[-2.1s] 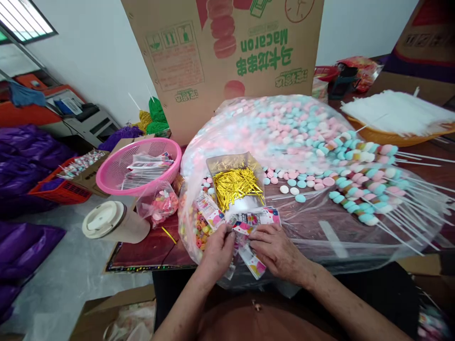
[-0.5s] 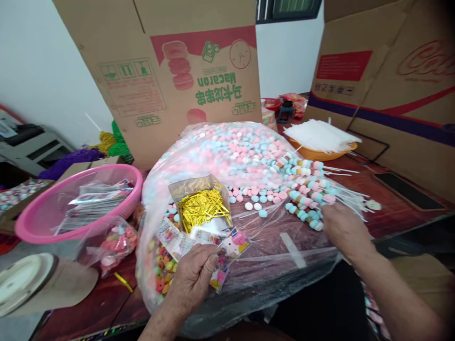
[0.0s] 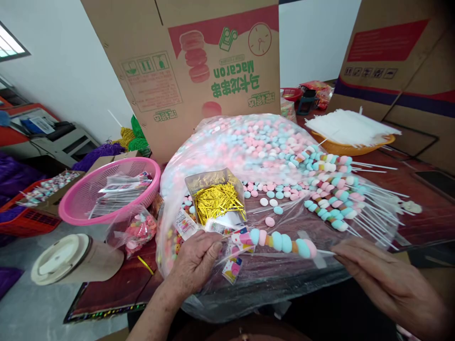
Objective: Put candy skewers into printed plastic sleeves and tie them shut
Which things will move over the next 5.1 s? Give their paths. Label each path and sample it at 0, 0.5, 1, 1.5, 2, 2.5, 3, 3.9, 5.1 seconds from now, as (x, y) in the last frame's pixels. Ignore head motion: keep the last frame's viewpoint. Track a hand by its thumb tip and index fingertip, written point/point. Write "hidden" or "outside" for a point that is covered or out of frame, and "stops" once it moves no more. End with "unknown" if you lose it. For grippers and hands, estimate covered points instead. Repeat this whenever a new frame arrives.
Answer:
printed plastic sleeve: (233, 245) (238, 259) (258, 267) (248, 263) (231, 264) (213, 305) (226, 272) (191, 272) (198, 297)
pastel candy skewer: (282, 243) (259, 259) (260, 267) (246, 264) (228, 268) (211, 309) (208, 277) (191, 274) (198, 300)
gold twist tie: hidden hidden hidden hidden hidden hidden hidden (217, 199) (208, 262)
left hand: (219, 246)/(230, 243) (258, 286)/(244, 255) (279, 301)/(266, 275) (241, 272)/(241, 279) (236, 264)/(236, 270) (239, 280)/(235, 294) (226, 302)/(229, 298) (195, 242)/(195, 242) (205, 260)/(204, 245)
right hand: (341, 263)/(327, 253) (316, 265)/(303, 261) (275, 268)/(276, 282) (270, 255)/(268, 266) (241, 260)/(244, 263) (233, 258)/(234, 272) (237, 301)/(240, 317) (220, 206)/(219, 210) (209, 263)/(213, 277)

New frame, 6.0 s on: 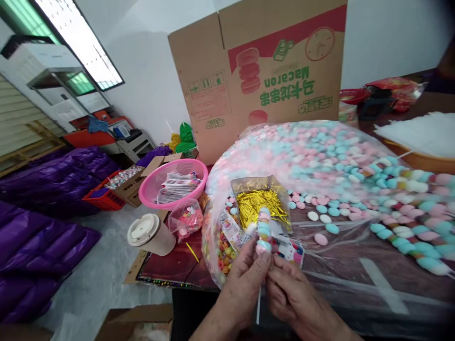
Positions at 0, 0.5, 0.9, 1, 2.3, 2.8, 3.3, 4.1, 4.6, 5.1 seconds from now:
printed plastic sleeve: (264, 232) (436, 282) hidden hidden hidden hidden hidden hidden hidden hidden
pastel candy skewer: (264, 232) (436, 282) hidden hidden hidden hidden hidden hidden hidden hidden
printed plastic sleeve: hidden hidden (278, 244) (277, 244) (302, 254) (304, 215) (319, 253) (306, 247) (298, 254) (287, 245)
pastel candy skewer: hidden hidden hidden hidden hidden hidden hidden (449, 223) (319, 213) (342, 255)
left hand: (270, 256)/(268, 238) (311, 277)/(308, 246) (278, 234)/(274, 233) (280, 235)/(274, 228) (311, 256)/(307, 246) (304, 217)/(294, 199) (329, 264)/(317, 261) (297, 253)/(307, 248) (303, 268)/(301, 270) (274, 247)/(280, 244)
right hand: (261, 262)/(267, 284) (401, 296)/(387, 284) unknown

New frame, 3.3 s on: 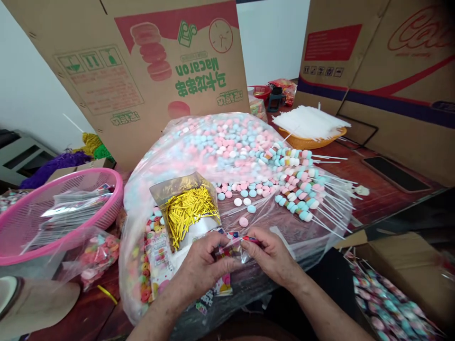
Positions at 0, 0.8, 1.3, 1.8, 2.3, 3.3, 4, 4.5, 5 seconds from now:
printed plastic sleeve: (232, 248) (218, 250) (217, 256) (203, 253) (213, 255) (213, 262) (213, 263) (215, 261) (182, 283)
pastel candy skewer: hidden (302, 195) (229, 209) (247, 244) (241, 255) (217, 261) (210, 265) (211, 264) (178, 289)
left hand: (238, 258)/(231, 256) (209, 260)/(219, 249) (218, 271)/(220, 271) (188, 262)/(199, 252) (212, 263)/(213, 240) (227, 300)/(230, 255) (218, 281)/(212, 256) (219, 278)/(217, 254) (196, 261)/(202, 269)
right hand: (241, 243)/(246, 256) (294, 238)/(292, 236) (231, 232)/(239, 248) (285, 257)/(268, 248) (283, 260)/(270, 257) (252, 250)/(252, 258) (250, 263)/(254, 278) (225, 257)/(229, 271) (210, 243)/(205, 229)

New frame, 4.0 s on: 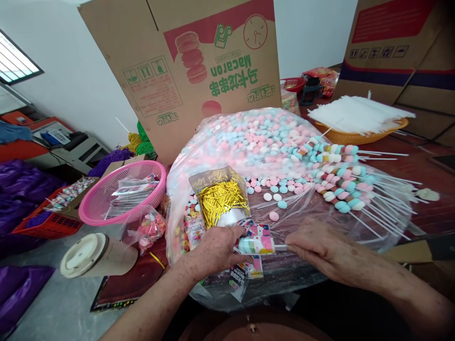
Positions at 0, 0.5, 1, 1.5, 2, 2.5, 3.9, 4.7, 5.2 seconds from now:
printed plastic sleeve: (247, 245) (249, 244) (222, 255) (221, 276) (213, 294) (200, 256) (208, 257) (204, 249) (194, 223)
pastel candy skewer: (245, 245) (245, 246) (220, 260) (220, 279) (211, 296) (194, 260) (207, 259) (204, 251) (195, 225)
gold twist tie: hidden hidden hidden hidden hidden hidden (230, 220) (218, 221) (227, 206)
left hand: (252, 261)/(245, 240) (253, 258)/(249, 239) (235, 238)/(239, 247) (234, 246)/(240, 265) (239, 266)/(233, 282) (211, 270)/(218, 268) (214, 232)/(215, 231) (204, 221)/(205, 218) (194, 204)/(195, 204)
right hand: (287, 246)/(289, 261) (260, 240)/(263, 253) (248, 224)/(242, 214) (231, 237)/(235, 249) (234, 265)/(221, 261) (210, 261)/(226, 272) (227, 229)/(232, 235) (225, 224)/(227, 228) (228, 204)/(228, 206)

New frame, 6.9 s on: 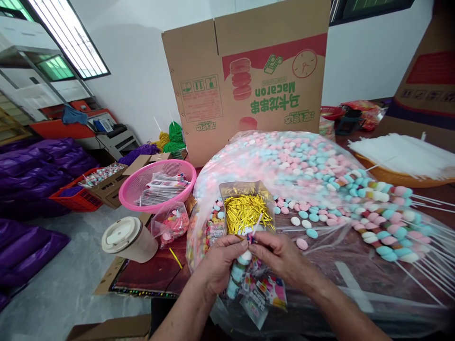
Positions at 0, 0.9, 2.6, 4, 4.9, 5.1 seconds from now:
printed plastic sleeve: (239, 268) (251, 255) hidden hidden hidden hidden
pastel candy skewer: (238, 271) (251, 257) hidden hidden hidden hidden
printed plastic sleeve: hidden hidden (260, 253) (280, 250) (277, 255) (280, 253)
pastel candy skewer: hidden hidden hidden (390, 231) (317, 261) (316, 260)
left hand: (252, 241)/(252, 246) (204, 221)/(238, 254) (258, 261)/(254, 258) (271, 248)/(270, 259) (264, 251)/(266, 250) (271, 251)/(270, 250)
right hand: (249, 245)/(251, 252) (256, 247)/(260, 263) (383, 277)/(376, 272) (389, 229)/(387, 238) (379, 272)/(344, 262) (372, 276)/(342, 266)

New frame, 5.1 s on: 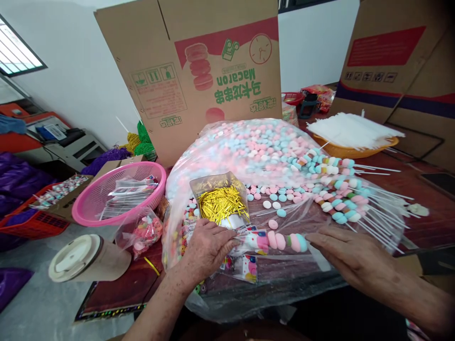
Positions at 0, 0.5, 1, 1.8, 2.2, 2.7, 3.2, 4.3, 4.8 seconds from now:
printed plastic sleeve: (247, 242) (256, 253) (260, 256) (239, 256) (226, 236) (206, 261) (168, 276) (190, 283) (193, 276)
pastel candy skewer: (278, 242) (262, 254) (258, 258) (236, 264) (216, 256) (195, 273) (169, 280) (189, 286) (192, 279)
left hand: (238, 243)/(240, 241) (272, 276)/(257, 258) (272, 271)/(266, 251) (239, 252)/(240, 258) (229, 237)/(232, 246) (207, 238)/(207, 247) (174, 247)/(180, 253) (194, 254)/(196, 256) (199, 248)/(201, 251)
right hand: (321, 245)/(298, 242) (300, 257)/(286, 262) (269, 250)/(267, 259) (239, 250)/(244, 262) (231, 235)/(229, 239) (231, 243)/(233, 252) (199, 255)/(193, 251) (229, 212)/(228, 218) (228, 212)/(228, 215)

